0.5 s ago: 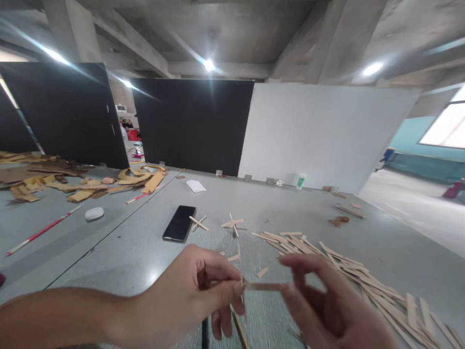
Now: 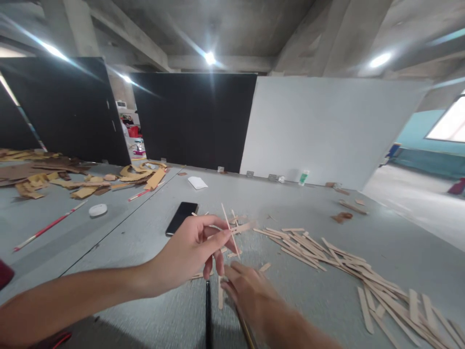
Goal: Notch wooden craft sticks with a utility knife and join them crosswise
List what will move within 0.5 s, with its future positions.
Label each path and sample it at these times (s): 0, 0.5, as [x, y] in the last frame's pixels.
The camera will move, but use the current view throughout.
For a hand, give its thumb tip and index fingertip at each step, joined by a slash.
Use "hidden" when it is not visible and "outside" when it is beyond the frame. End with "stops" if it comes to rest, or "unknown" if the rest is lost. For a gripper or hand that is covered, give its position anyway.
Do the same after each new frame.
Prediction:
notched wooden craft stick: [239, 230] [236, 245]
notched wooden craft stick: [230, 230] [237, 246]
left hand: [237, 230]/[234, 244] [237, 242]/[247, 246]
right hand: [223, 284]/[223, 288] [235, 282]/[236, 272]

